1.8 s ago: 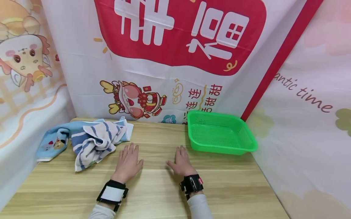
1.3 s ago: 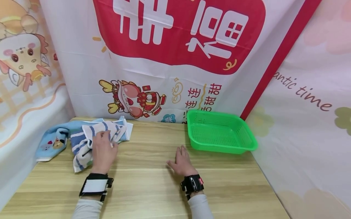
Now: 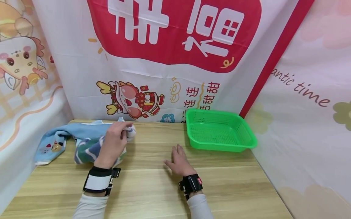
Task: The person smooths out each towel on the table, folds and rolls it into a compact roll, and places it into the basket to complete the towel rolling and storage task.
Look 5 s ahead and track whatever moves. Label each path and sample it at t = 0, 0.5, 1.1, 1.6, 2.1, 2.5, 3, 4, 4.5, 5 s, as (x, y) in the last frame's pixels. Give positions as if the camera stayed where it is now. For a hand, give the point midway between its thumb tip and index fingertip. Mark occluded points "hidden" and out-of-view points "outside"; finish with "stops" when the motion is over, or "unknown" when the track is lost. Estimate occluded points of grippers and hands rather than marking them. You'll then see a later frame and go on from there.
blue and white striped towel: (98, 148) (136, 158) (129, 158) (130, 164) (144, 160) (147, 159) (146, 158) (154, 155) (161, 152) (164, 151)
left hand: (127, 127) (149, 141) (154, 153) (150, 151) (142, 143) (141, 149) (125, 153) (128, 159) (123, 164) (122, 156)
right hand: (167, 153) (169, 149) (154, 149) (147, 158) (153, 146) (163, 138) (171, 139) (182, 135) (194, 131) (198, 134)

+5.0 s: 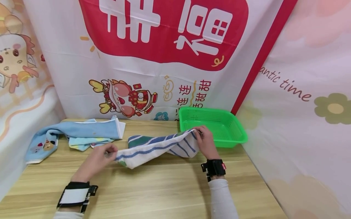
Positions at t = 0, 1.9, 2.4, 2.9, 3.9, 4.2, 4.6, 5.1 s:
blue and white striped towel: (157, 147) (146, 171) (145, 172) (144, 177) (147, 179) (146, 180) (145, 179) (145, 176)
left hand: (115, 153) (99, 162) (104, 174) (106, 164) (109, 152) (108, 153) (106, 149) (103, 146)
right hand: (191, 130) (183, 158) (179, 159) (181, 153) (187, 154) (188, 158) (187, 156) (194, 149)

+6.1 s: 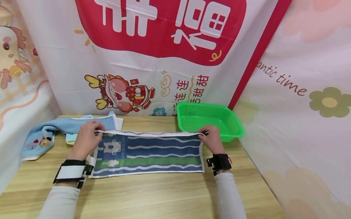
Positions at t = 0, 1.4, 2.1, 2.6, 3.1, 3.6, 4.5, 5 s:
blue and white striped towel: (148, 153) (147, 161) (148, 160) (161, 159) (171, 161) stops
left hand: (101, 132) (107, 169) (112, 159) (122, 159) (132, 159) stops
right hand: (195, 134) (186, 165) (185, 160) (198, 157) (208, 159) (213, 154) (217, 160) (212, 150)

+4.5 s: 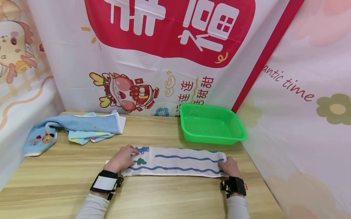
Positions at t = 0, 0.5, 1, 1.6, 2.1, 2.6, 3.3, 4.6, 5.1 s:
blue and white striped towel: (174, 162) (174, 161) (171, 161) (163, 160) (156, 160) (152, 159) stops
left hand: (135, 159) (136, 159) (136, 159) (136, 159) (135, 157) (133, 150) (133, 148) (137, 161) (144, 159)
right hand: (219, 163) (215, 153) (200, 147) (174, 139) (161, 135) (146, 139) (131, 145) (156, 156) (160, 160)

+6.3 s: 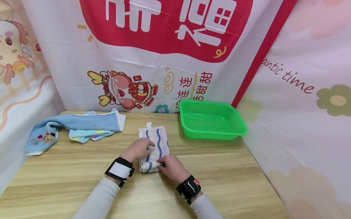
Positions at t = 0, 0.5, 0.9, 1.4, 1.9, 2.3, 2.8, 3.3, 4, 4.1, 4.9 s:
left hand: (151, 147) (151, 162) (149, 160) (149, 156) (151, 160) (149, 154) (150, 147) (150, 155) stops
right hand: (154, 165) (151, 163) (151, 161) (156, 164) (154, 157) (154, 155) (154, 155) (154, 155) (157, 159) (158, 158) (154, 151)

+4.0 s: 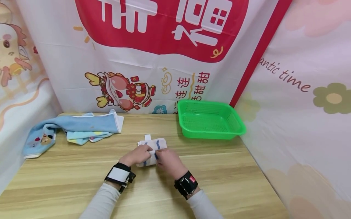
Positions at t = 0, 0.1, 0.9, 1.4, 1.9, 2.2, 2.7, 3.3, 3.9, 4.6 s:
blue and white striped towel: (153, 151) (152, 151) (152, 154) (151, 152) (149, 155) (148, 157) (161, 138) (190, 110) (188, 116) (187, 119)
left hand: (149, 156) (150, 154) (149, 154) (149, 147) (146, 157) (145, 155) (131, 151) (128, 154) (120, 154) (119, 156)
right hand: (156, 159) (156, 159) (152, 151) (151, 154) (149, 158) (149, 160) (161, 139) (189, 112) (188, 118) (186, 122)

